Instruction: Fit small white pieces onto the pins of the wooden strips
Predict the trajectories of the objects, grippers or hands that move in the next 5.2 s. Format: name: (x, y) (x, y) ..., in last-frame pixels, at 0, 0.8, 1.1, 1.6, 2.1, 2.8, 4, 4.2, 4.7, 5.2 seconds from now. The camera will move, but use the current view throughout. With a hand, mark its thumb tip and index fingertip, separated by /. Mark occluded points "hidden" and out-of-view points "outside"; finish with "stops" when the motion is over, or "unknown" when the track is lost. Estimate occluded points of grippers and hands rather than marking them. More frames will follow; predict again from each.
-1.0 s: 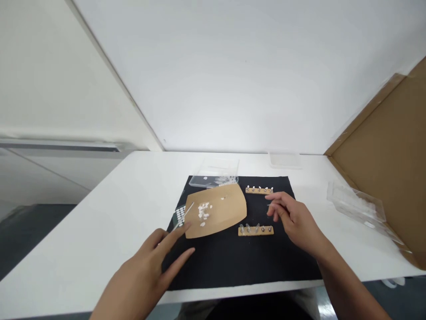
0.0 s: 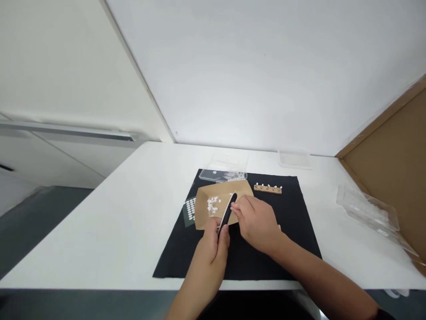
black curved nail file: (226, 215) (225, 210) (226, 208) (229, 210) (230, 209) (229, 210) (230, 208) (230, 210) (226, 206) (237, 211)
small translucent nail tip: (232, 205) (229, 209) (231, 204) (235, 200) (235, 202) (232, 211) (234, 201) (234, 205) (242, 198) (242, 197)
left hand: (228, 225)/(225, 235) (224, 219)/(224, 228) (225, 218)/(225, 228) (228, 218)/(228, 229) (230, 217)/(229, 228) (230, 216)/(229, 227) (230, 217)/(229, 227) (230, 218)/(229, 227) (224, 217)/(223, 208) (235, 220)/(235, 211)
right hand: (235, 207)/(237, 215) (232, 209)/(234, 216) (233, 206)/(235, 213) (239, 200)/(240, 206) (238, 203)/(239, 209) (235, 207)/(237, 212) (237, 202)/(238, 209) (236, 204)/(238, 210) (244, 199)/(245, 205) (244, 197)/(244, 202)

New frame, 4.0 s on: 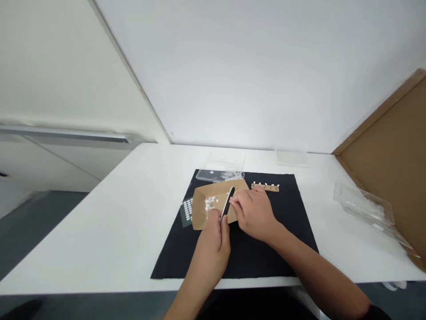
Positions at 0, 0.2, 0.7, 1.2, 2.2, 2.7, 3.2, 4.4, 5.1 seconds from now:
black curved nail file: (226, 207) (226, 209) (222, 204) (233, 209) (231, 207) (219, 209) (170, 218) (170, 224) (170, 224)
small translucent nail tip: (231, 200) (231, 204) (238, 197) (239, 195) (234, 205) (241, 196) (275, 209) (275, 250) (272, 241)
left hand: (226, 216)/(226, 226) (227, 217)/(226, 226) (221, 216)/(220, 207) (232, 219)/(232, 210) (229, 219)/(229, 209) (218, 216)/(216, 207) (166, 217)/(163, 217) (278, 250)/(276, 252) (277, 243)/(268, 242)
right hand: (233, 201)/(236, 208) (233, 203)/(235, 209) (240, 198)/(242, 204) (241, 195)/(241, 200) (237, 202)/(240, 209) (244, 196)/(246, 201) (279, 210)/(279, 214) (279, 252)/(277, 259) (273, 249)/(275, 239)

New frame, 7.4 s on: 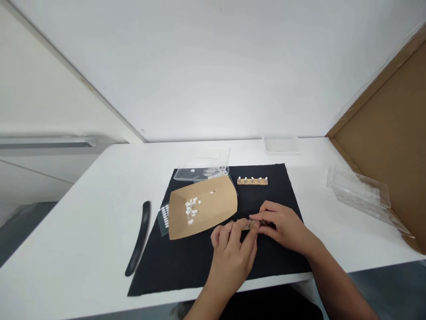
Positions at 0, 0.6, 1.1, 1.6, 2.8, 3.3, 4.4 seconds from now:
black curved nail file: (141, 238) (141, 238) (141, 238) (141, 238) (120, 201) (188, 172) (154, 164)
left hand: (254, 234)/(259, 224) (253, 234)/(260, 225) (211, 243)/(217, 232) (142, 233)/(128, 226) (129, 198)/(127, 197) (192, 176)/(193, 165) (163, 165)/(159, 156)
right hand: (256, 228)/(250, 220) (264, 219)/(261, 200) (272, 213)/(268, 215) (276, 212)/(268, 203) (269, 215)/(262, 207) (269, 211)/(262, 208) (243, 198)/(239, 199)

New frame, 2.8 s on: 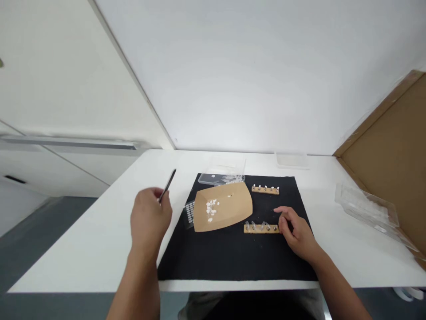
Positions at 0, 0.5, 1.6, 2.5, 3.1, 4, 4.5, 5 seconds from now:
black curved nail file: (164, 192) (217, 173) (195, 163) (172, 159) (198, 170) (233, 185) stops
small translucent nail tip: hidden hidden hidden hidden (213, 170) (236, 188) stops
left hand: (169, 191)/(166, 191) (219, 179)/(219, 169) (199, 167)/(197, 160) (185, 163)/(173, 154) (203, 173)/(208, 164) (230, 192)/(233, 189) stops
right hand: (281, 220)/(275, 212) (281, 216)/(274, 213) (257, 203)/(253, 204) (217, 183)/(215, 184) (217, 169)/(216, 172) (239, 190)/(237, 191) (236, 194)/(235, 193) (239, 192)/(236, 194)

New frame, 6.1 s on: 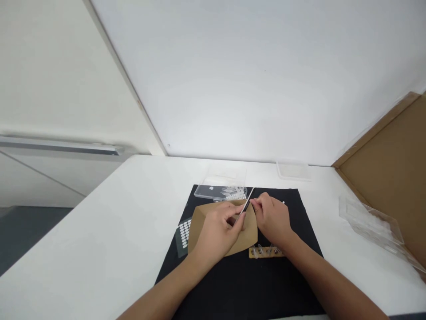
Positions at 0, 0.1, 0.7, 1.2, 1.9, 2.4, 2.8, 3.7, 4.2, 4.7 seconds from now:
black curved nail file: (244, 207) (243, 208) (242, 208) (242, 210) (242, 210) (231, 198) (185, 184) (172, 212) stops
small translucent nail tip: (251, 201) (249, 203) (249, 200) (250, 201) (248, 204) (258, 210) (260, 225) (260, 221) (262, 227) (264, 226)
left hand: (246, 212)/(252, 208) (245, 212)/(251, 210) (243, 212)/(249, 209) (244, 213)/(251, 214) (244, 212)/(251, 211) (228, 203)/(233, 195) (186, 188)/(184, 183) (254, 216)/(259, 222) (265, 227)/(256, 227) (267, 230)/(257, 222)
right hand: (253, 200)/(257, 209) (251, 202)/(256, 211) (249, 203)/(255, 211) (250, 202)/(256, 211) (250, 203)/(257, 211) (260, 211)/(265, 216) (262, 227)/(270, 228) (264, 222)/(267, 231) (263, 231)/(268, 243) (262, 231)/(264, 225)

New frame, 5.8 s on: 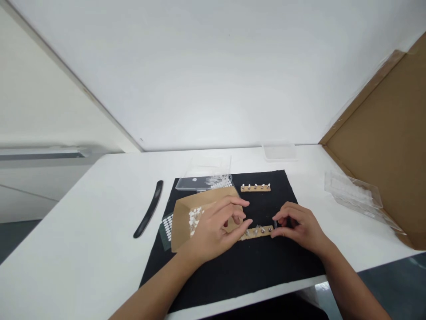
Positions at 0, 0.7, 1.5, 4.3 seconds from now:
left hand: (246, 220)/(241, 223) (246, 225)/(243, 224) (246, 225)/(243, 224) (261, 244)/(272, 241)
right hand: (272, 236)/(274, 222) (269, 241)/(270, 224) (269, 244)/(269, 223) unknown

